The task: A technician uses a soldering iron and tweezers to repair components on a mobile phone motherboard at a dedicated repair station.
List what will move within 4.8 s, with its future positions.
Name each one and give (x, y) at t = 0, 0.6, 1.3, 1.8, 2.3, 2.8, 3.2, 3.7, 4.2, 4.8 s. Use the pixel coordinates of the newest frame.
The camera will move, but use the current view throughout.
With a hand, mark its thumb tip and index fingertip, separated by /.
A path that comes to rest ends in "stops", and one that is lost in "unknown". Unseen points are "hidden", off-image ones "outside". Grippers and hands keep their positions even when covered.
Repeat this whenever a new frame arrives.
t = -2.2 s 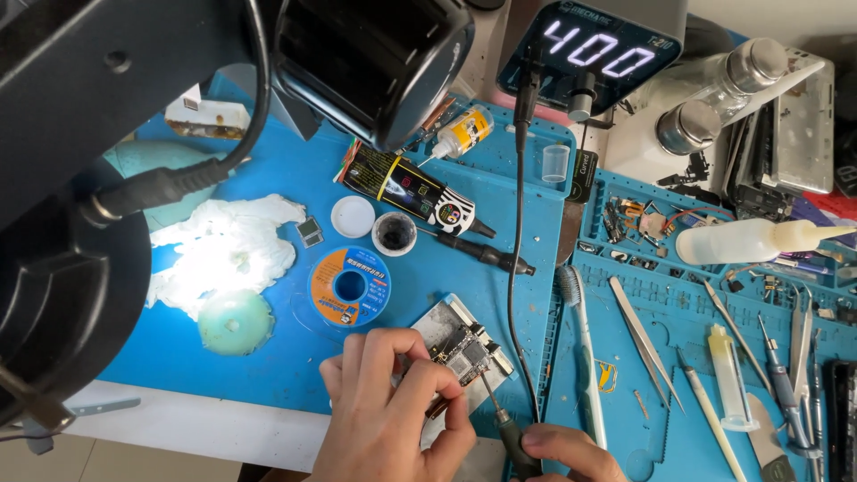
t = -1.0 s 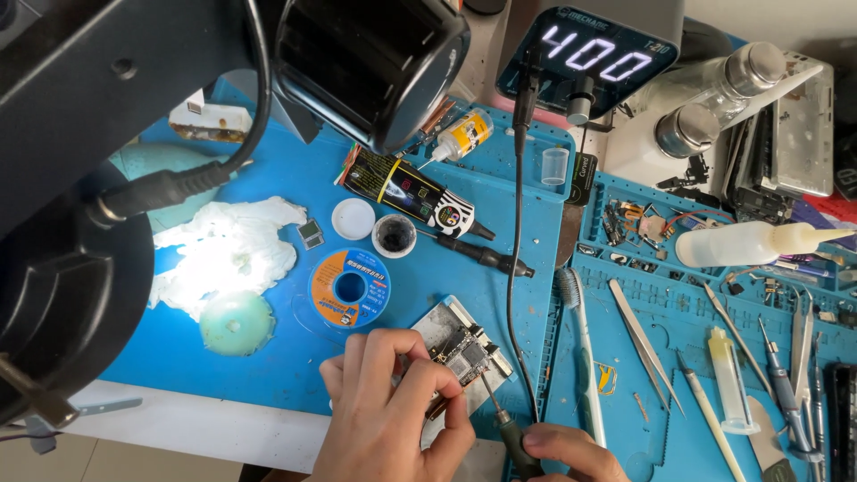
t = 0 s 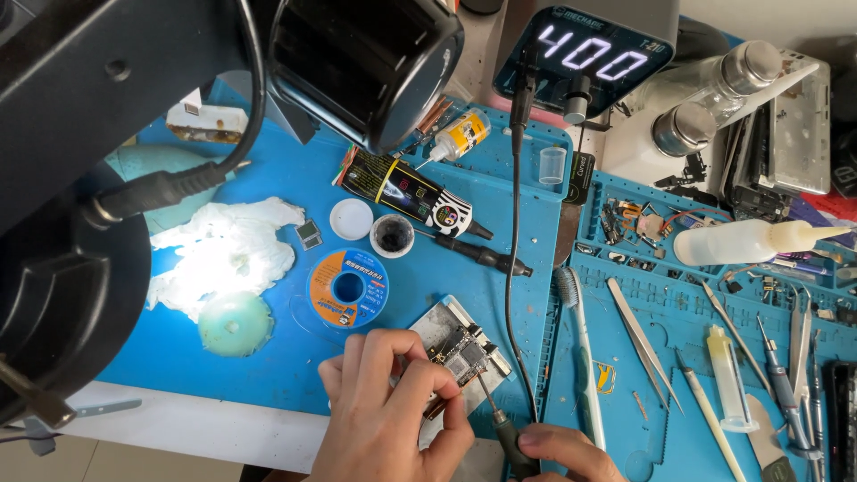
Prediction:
right hand: outside/(524, 441) outside/(527, 441) outside/(520, 458) outside/(521, 473) outside/(526, 469) outside/(522, 474) outside/(525, 470) outside/(523, 469) (538, 476)/(535, 442) outside/(523, 461)

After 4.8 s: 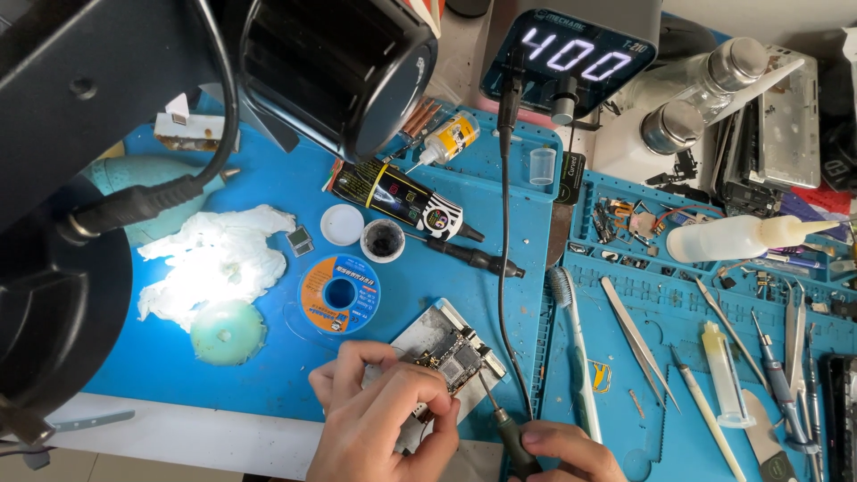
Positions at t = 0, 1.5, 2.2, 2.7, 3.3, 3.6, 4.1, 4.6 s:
left hand: (443, 409)/(438, 416) (450, 416)/(443, 385) (453, 411)/(445, 383) (442, 417)/(439, 388) (448, 415)/(442, 396) stops
right hand: outside/(521, 463) (550, 468)/(533, 447) (531, 476)/(525, 454) (540, 471)/(530, 442) (544, 463)/(534, 435) (540, 465)/(533, 435) (549, 463)/(536, 440) (531, 471)/(529, 465)

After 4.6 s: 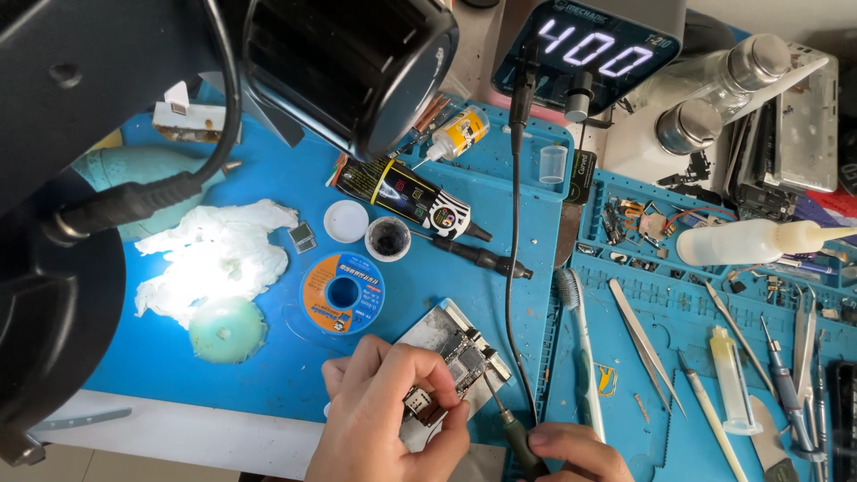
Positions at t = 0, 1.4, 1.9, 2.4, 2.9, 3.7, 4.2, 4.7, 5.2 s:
right hand: (534, 476)/(532, 469) (546, 471)/(533, 443) (542, 476)/(534, 444) (542, 471)/(535, 442) (537, 472)/(530, 446) (535, 471)/(530, 442) (541, 470)/(533, 442) (528, 478)/(523, 463) outside/(524, 479)

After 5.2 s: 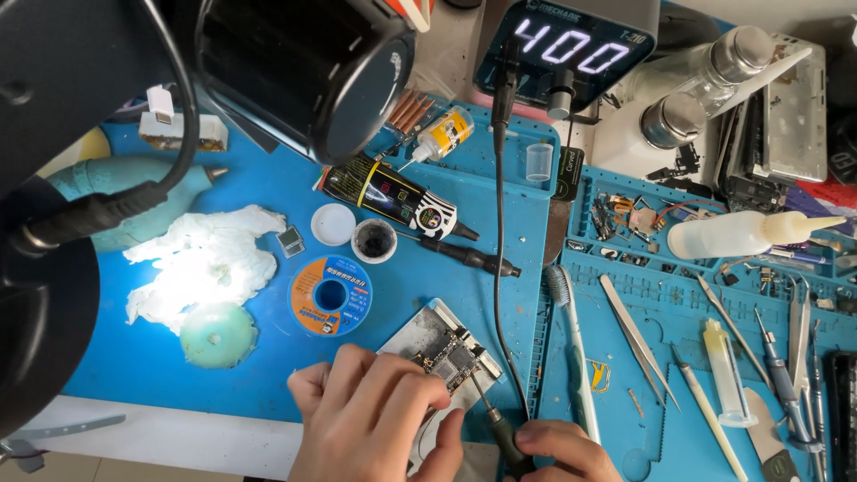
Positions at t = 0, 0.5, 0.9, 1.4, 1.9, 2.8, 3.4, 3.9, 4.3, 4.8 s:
soldering iron with green grip: (506, 440) (508, 441) (509, 441) (526, 449) (558, 458) (662, 434) (652, 441) (668, 442) (592, 428) (610, 410)
thin copper desoldering wick: (461, 387) (462, 389) (463, 391) (461, 403) (467, 396) (542, 472) outside outside outside outside
left hand: (449, 414)/(435, 415) (442, 408)/(430, 419) (444, 413)/(432, 426) (445, 425)/(435, 430) (461, 424)/(438, 420) outside outside outside outside outside
right hand: outside/(517, 476) (508, 481)/(519, 475) (508, 480)/(519, 480) (557, 469)/(548, 449) (573, 479)/(574, 449) outside outside outside outside outside/(625, 473)

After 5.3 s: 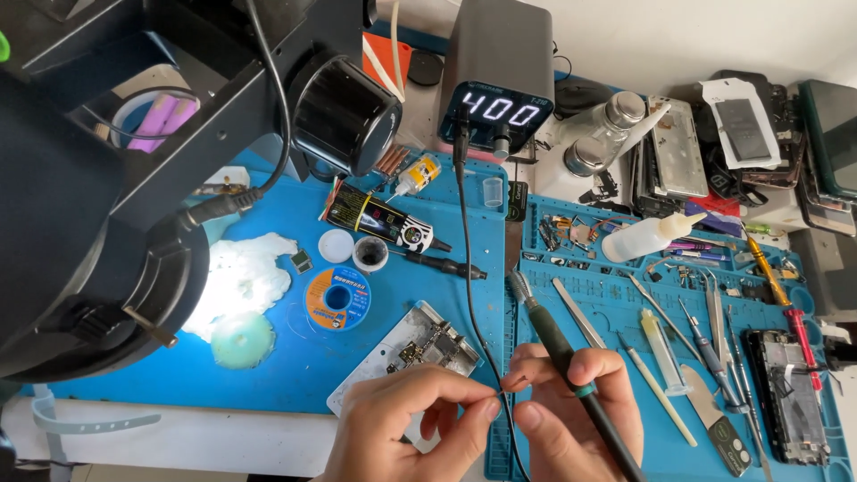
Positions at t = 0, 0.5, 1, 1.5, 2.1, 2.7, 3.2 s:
soldering iron with green grip: (554, 341) (552, 337) (568, 329) (566, 327) (583, 327) (564, 361) (557, 415)
thin copper desoldering wick: (502, 392) (508, 395) (511, 380) (506, 379) (506, 384) (458, 378) (467, 362)
left hand: (495, 402)/(494, 403) (501, 404)/(500, 405) (504, 382)/(490, 423) (499, 402)/(491, 416) (496, 406)/(489, 420) (447, 400)/(436, 411) (460, 387)/(449, 394)
right hand: (523, 410)/(572, 378) (523, 397)/(562, 371) (523, 381)/(587, 366) (540, 373)/(588, 363) (531, 374)/(583, 377) (546, 399)/(549, 393) (557, 457)/(573, 404)

